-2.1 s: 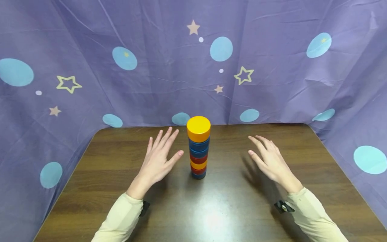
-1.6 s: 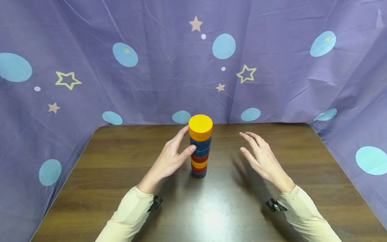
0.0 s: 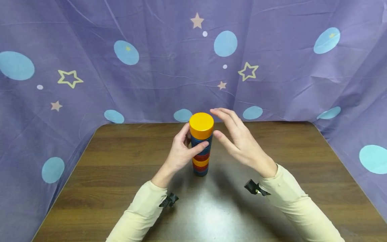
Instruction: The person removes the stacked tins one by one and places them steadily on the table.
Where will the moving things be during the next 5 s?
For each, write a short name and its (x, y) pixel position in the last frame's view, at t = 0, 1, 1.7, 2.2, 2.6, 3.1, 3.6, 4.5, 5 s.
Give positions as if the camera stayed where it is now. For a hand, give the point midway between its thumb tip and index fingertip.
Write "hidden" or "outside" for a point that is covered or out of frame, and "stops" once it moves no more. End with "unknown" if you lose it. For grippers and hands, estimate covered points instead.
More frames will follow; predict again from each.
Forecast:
yellow round tin: (201, 126) (204, 125) (224, 124) (238, 129) (241, 137) (242, 145) (237, 147) stops
right hand: (209, 123) (198, 121) (219, 119) (233, 124) (235, 133) (236, 142) (232, 143) (236, 144) (236, 140)

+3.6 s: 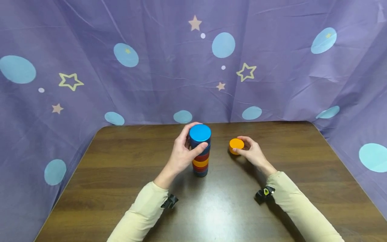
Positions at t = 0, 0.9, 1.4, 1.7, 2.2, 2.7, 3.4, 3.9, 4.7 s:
blue round tin: (200, 136) (200, 136) (200, 136) (200, 136) (200, 136) (200, 136) (201, 137) (209, 133) (226, 132)
left hand: (200, 133) (200, 133) (201, 133) (200, 135) (201, 139) stops
right hand: (231, 144) (235, 144) (236, 140) (230, 138) (222, 137) (205, 133) (193, 133) (201, 130) (218, 130)

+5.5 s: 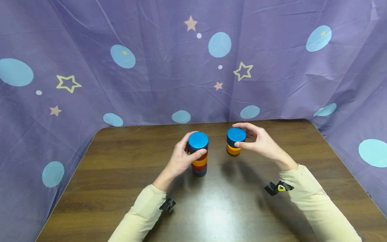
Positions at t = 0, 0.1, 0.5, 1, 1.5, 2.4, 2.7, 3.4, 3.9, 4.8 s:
blue round tin: (236, 138) (238, 139) (246, 141) (252, 142) (252, 146) (249, 147) stops
right hand: (230, 136) (232, 137) (240, 139) (245, 140) (246, 144) (245, 144) (250, 140) (231, 142) (219, 144) (194, 142)

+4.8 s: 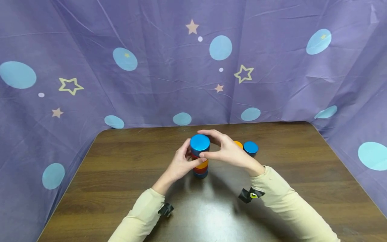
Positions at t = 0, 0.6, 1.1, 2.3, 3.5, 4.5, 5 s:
blue round tin: (200, 145) (201, 145) (206, 144) (225, 140) (249, 143) (263, 143) (268, 146)
right hand: (195, 144) (195, 144) (199, 143) (218, 138) (242, 142) (258, 141) (263, 144)

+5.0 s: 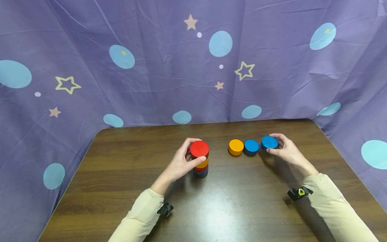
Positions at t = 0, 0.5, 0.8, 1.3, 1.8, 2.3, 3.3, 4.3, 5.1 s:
right hand: (264, 143) (264, 146) (263, 147) (262, 146) (269, 135) (252, 135) (223, 144) (195, 151) (199, 148)

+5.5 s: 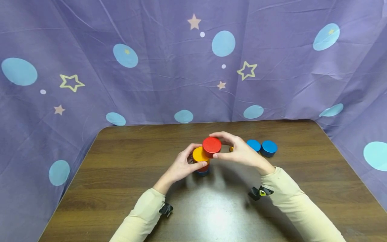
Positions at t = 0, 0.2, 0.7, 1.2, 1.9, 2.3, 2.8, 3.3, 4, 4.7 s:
red round tin: (212, 147) (215, 146) (227, 147) (238, 145) (257, 141) (266, 144) (277, 143) (287, 144) (287, 148) (285, 150)
right hand: (207, 146) (210, 146) (222, 145) (234, 143) (252, 140) (262, 142) (274, 142) (282, 142) (283, 146) (283, 147)

